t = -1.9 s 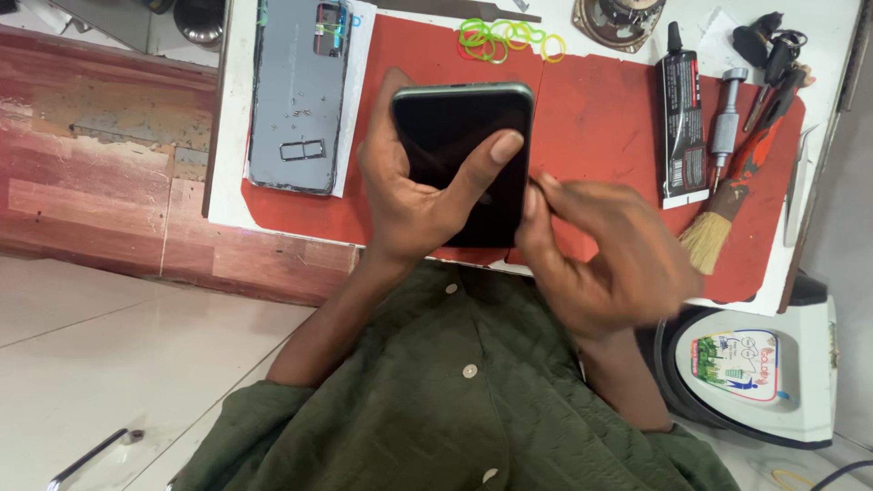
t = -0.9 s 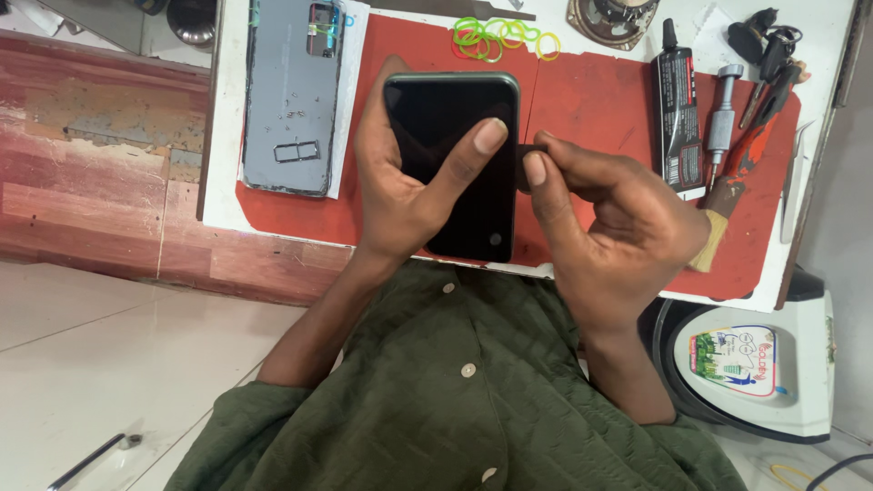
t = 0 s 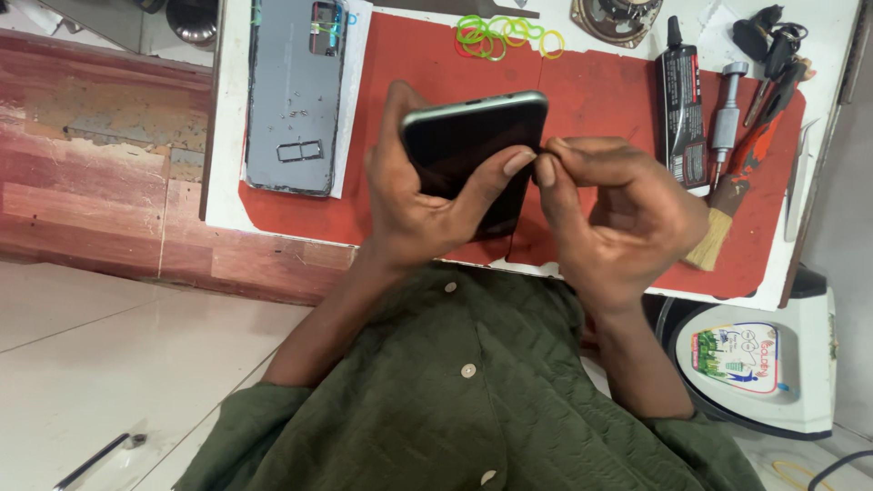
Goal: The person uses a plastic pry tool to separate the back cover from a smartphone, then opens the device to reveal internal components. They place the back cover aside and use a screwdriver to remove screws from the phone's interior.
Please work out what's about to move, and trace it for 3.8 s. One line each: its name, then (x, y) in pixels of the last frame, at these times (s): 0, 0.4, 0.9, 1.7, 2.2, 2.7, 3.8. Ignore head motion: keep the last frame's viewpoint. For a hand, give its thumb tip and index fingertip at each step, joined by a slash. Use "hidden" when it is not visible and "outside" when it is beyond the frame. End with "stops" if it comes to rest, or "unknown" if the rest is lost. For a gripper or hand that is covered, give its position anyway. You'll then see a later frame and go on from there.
black-screened smartphone with pale green frame: (472, 161) (469, 149) (470, 141) (485, 159) (509, 157) (491, 159) (474, 164)
small flat dark pry tool: (542, 151) (555, 172) (551, 153) (563, 152) (585, 150) (602, 158) (560, 187)
left hand: (518, 158)/(451, 126) (513, 144)/(448, 118) (504, 126)/(470, 106) (535, 153)/(476, 140) (559, 197)/(483, 131) (554, 211)/(485, 145) (528, 213)/(469, 149)
right hand: (552, 161)/(565, 158) (557, 178)/(577, 181) (574, 154)/(588, 134) (565, 155)/(580, 156) (590, 154)/(618, 154) (624, 147)/(638, 127) (580, 173)/(607, 159)

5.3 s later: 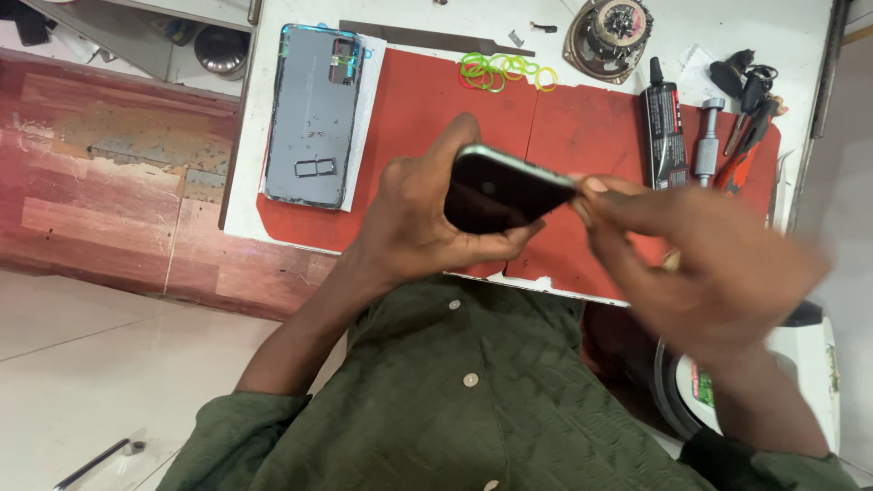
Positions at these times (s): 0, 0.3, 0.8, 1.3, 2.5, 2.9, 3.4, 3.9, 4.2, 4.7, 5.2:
black-screened smartphone with pale green frame: (502, 191) (508, 201) (508, 202) (510, 187) (519, 194) (525, 202) (534, 217) (516, 207) (527, 205) (532, 215) (544, 216)
small flat dark pry tool: (577, 195) (584, 201) (597, 201) (610, 200) hidden (569, 188) (578, 206) (567, 199) (560, 195) (548, 187) hidden
left hand: (533, 232)/(487, 161) (537, 242)/(493, 165) (529, 235)/(492, 156) (542, 229)/(496, 144) (553, 224)/(502, 139) (558, 235)/(500, 155) (559, 236)/(511, 166) (561, 228)/(491, 153) (559, 221)/(491, 138) (559, 224)/(505, 160) (571, 243)/(530, 159)
right hand: (591, 197)/(605, 192) (593, 205)/(611, 200) (603, 221)/(596, 193) (625, 188)/(641, 172) (595, 190)/(580, 178) (602, 193)/(590, 170) (616, 210)/(596, 184) (584, 235)/(572, 202) (614, 240)/(624, 200) (566, 185)/(589, 155) (594, 221)/(591, 196)

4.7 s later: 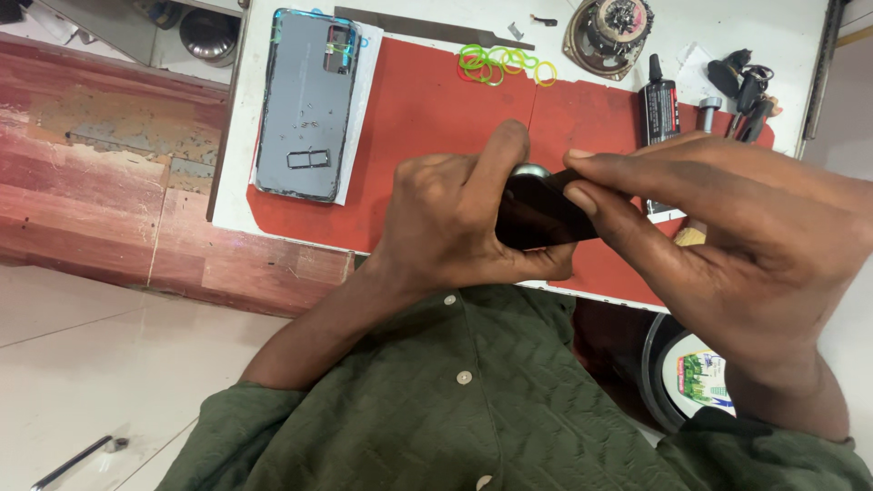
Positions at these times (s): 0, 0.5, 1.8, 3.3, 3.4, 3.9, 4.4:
black-screened smartphone with pale green frame: (542, 211) (552, 212) (561, 226) (556, 221) (555, 219) (567, 228) (562, 215)
small flat dark pry tool: (563, 183) hidden (594, 210) hidden hidden (589, 206) (716, 271)
left hand: (568, 221)/(516, 155) (578, 240)/(540, 154) (587, 250)/(543, 170) (593, 248)/(543, 176) (583, 240)/(543, 165) (587, 249)/(546, 178) (579, 233)/(538, 159)
right hand: (582, 182)/(608, 151) (608, 219)/(608, 193) (609, 208)/(630, 183) (598, 225)/(594, 208) (599, 231)/(602, 217) (626, 234)/(608, 208) (706, 262)/(710, 240)

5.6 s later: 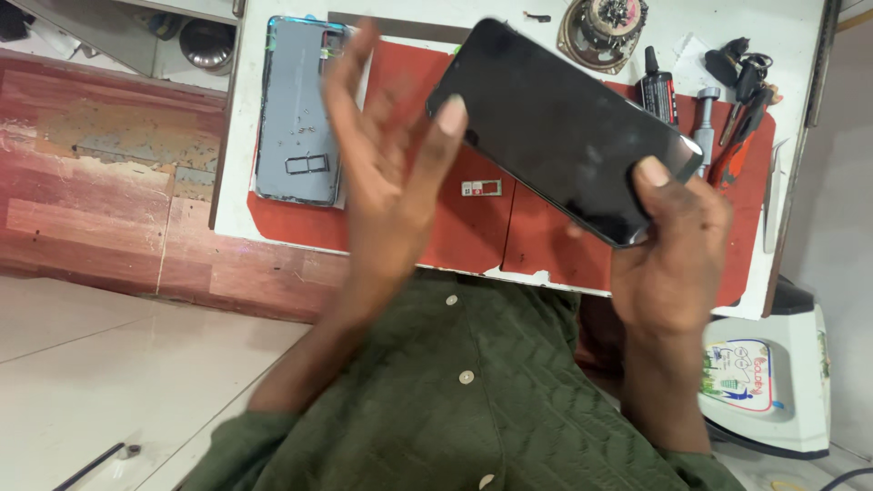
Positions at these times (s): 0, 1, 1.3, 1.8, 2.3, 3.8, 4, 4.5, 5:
black-screened smartphone with pale green frame: (562, 131) (419, 129) (409, 125) (382, 133) (380, 132) (358, 158) (364, 157) (377, 138) (393, 110)
small flat dark pry tool: hidden (541, 226) (540, 227) (524, 217) (516, 220) (507, 219) (511, 218) (520, 214) (529, 210)
left hand: (464, 117)/(378, 43) (452, 120)/(407, 80) (456, 117)/(403, 88) (462, 141)/(370, 93) (444, 134)/(358, 92) (453, 165)/(315, 119) (462, 165)/(346, 122) (478, 157)/(366, 106) (452, 109)/(386, 69)
right hand: (656, 176)/(616, 165) (557, 231)/(556, 209) (551, 229)/(558, 212) (528, 216)/(544, 200) (525, 227)/(533, 209) (519, 226)/(522, 207) (511, 223)/(517, 212) (511, 220)/(516, 201) (540, 215)/(539, 197)

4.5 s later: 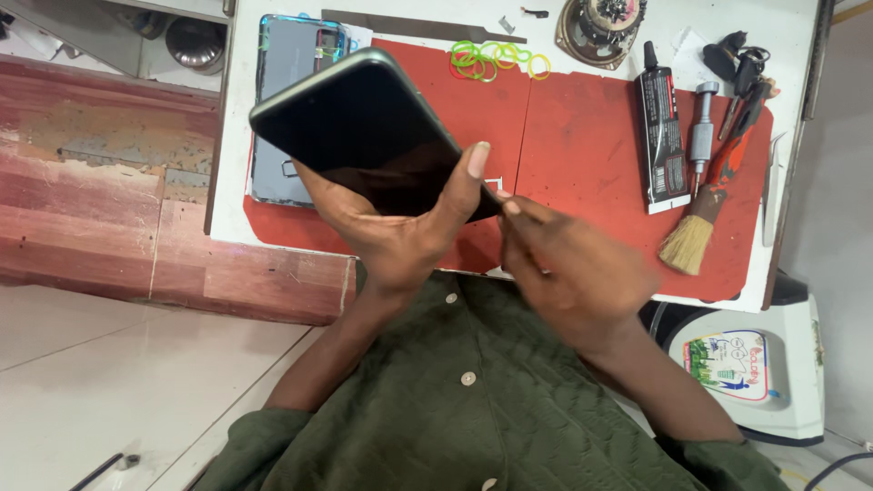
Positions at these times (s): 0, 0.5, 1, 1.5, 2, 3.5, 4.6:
black-screened smartphone with pale green frame: (371, 139) (387, 111) (391, 117) (371, 136) (358, 141) (404, 123) (392, 115)
left hand: (474, 156)/(358, 107) (445, 108)/(377, 69) (426, 105)/(377, 79) (446, 130)/(346, 98) (459, 145)/(350, 113) (462, 116)/(398, 79) (478, 130)/(377, 82)
right hand: (509, 218)/(513, 199) (538, 213)/(537, 195) (534, 210)/(536, 197) (525, 202)/(538, 201) (514, 209)/(528, 199) (546, 209)/(547, 183) (520, 202)/(529, 191)

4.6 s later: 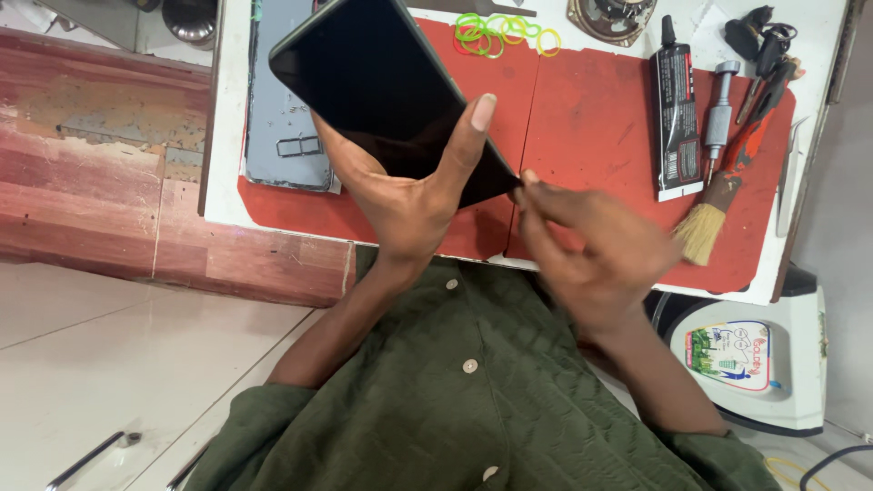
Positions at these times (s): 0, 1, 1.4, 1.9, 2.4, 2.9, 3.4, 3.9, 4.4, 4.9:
black-screened smartphone with pale green frame: (391, 95) (402, 97) (422, 108) (424, 111) (419, 125) (434, 117) (443, 114) (441, 114) (442, 108) (460, 112)
small flat dark pry tool: (520, 185) (520, 188) (533, 169) (516, 167) (517, 179) (521, 177) (549, 174) (566, 166) (569, 177) (572, 189)
left hand: (484, 114)/(376, 59) (486, 108)/(405, 58) (445, 98)/(379, 39) (448, 114)/(381, 57) (478, 137)/(402, 80) (500, 139)/(429, 88) (464, 120)/(423, 50) (488, 160)/(429, 79) (475, 132)/(429, 67) (528, 189)/(448, 74)
right hand: (526, 192)/(536, 180) (532, 196)/(537, 172) (543, 177)/(555, 152) (528, 177)/(540, 151) (518, 185)/(531, 186) (524, 183)/(539, 186) (555, 176)/(564, 159) (577, 166)/(593, 130) (561, 213)/(541, 174) (545, 221)/(555, 177)

